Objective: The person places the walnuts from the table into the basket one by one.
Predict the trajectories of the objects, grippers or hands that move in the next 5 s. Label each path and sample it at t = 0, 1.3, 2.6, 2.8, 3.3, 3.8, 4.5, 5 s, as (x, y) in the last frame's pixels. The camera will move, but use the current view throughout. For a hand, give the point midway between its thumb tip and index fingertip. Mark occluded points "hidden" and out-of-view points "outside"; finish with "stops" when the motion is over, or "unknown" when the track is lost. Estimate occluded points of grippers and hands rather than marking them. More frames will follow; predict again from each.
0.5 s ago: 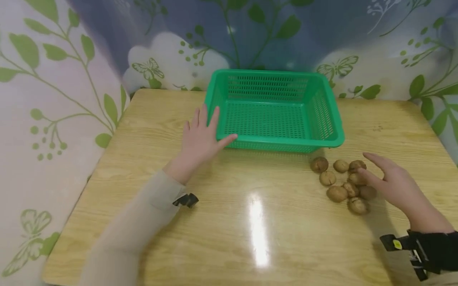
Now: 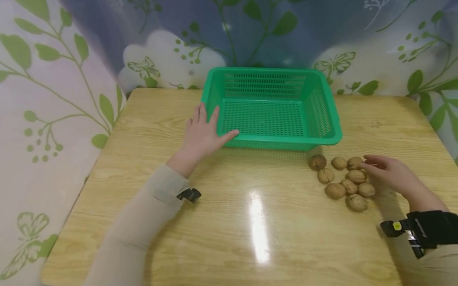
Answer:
brown walnut: (355, 164) (370, 140) (307, 91) (294, 86) (273, 67) (255, 75) (236, 96) (226, 102)
right hand: (356, 159) (364, 139) (303, 93) (291, 87) (271, 71) (255, 79) (235, 98) (233, 93)

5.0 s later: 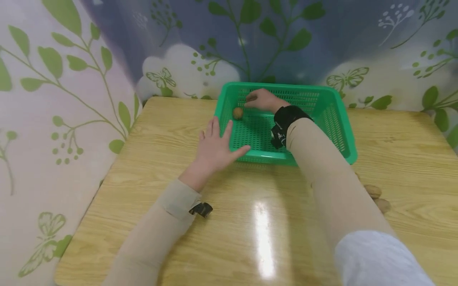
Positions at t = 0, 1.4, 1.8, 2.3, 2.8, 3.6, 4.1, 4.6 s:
small light walnut: (351, 176) (351, 176) (351, 176) (352, 176) (360, 166) (355, 122) (320, 101) (297, 92)
right hand: (245, 103) (355, 168) (348, 170) (346, 171) (353, 164) (348, 123) (315, 104) (293, 95)

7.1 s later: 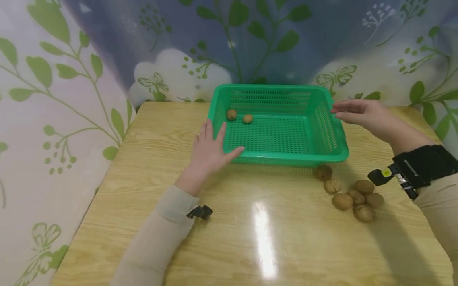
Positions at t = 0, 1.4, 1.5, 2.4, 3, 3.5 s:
oval tan walnut: (364, 187) (364, 187) (364, 187) (366, 169) (354, 120) (317, 96)
right hand: (330, 113) (359, 177) (358, 177) (360, 164) (349, 119) (314, 95)

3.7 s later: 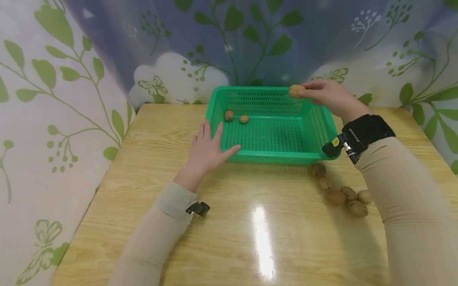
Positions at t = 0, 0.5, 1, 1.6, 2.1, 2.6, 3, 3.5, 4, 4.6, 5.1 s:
oval tan walnut: (296, 91) (273, 95) (260, 112) (257, 116) stops
round tan walnut: (364, 196) (364, 196) (364, 196) (364, 196) (364, 196) (364, 196) (364, 196) (364, 196) (366, 195) (371, 178) (362, 150)
right hand: (295, 92) (273, 97) (260, 112) (262, 105) (291, 98) (336, 122) (348, 151) (359, 183) (360, 190) (365, 174) (357, 149)

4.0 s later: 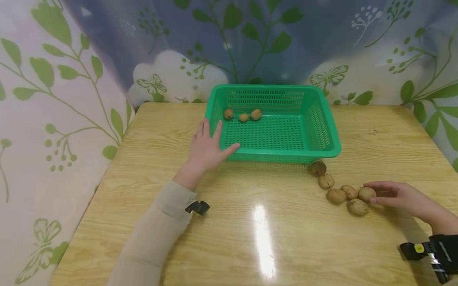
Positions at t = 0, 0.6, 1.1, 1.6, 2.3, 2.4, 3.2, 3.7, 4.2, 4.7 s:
round tan walnut: (366, 194) (371, 177) (362, 148) (332, 122) (298, 91) (295, 90) (279, 97) (272, 111) (271, 119) (271, 119)
right hand: (360, 189) (366, 172) (357, 147) (327, 121) (294, 93) (290, 91) (277, 98) (269, 110) (276, 98) (310, 103)

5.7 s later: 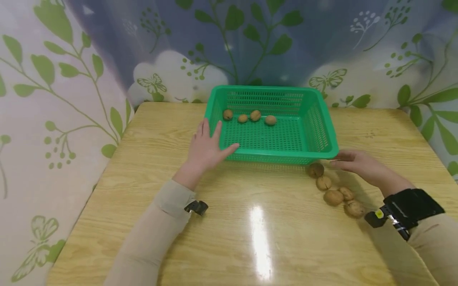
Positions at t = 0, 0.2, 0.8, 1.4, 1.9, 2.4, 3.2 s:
dark brown walnut: (315, 170) (315, 170) (320, 170) (350, 149) (356, 141) (336, 120) (297, 84)
right hand: (325, 158) (317, 163) (317, 164) (347, 147) (352, 138) (334, 118) (295, 85)

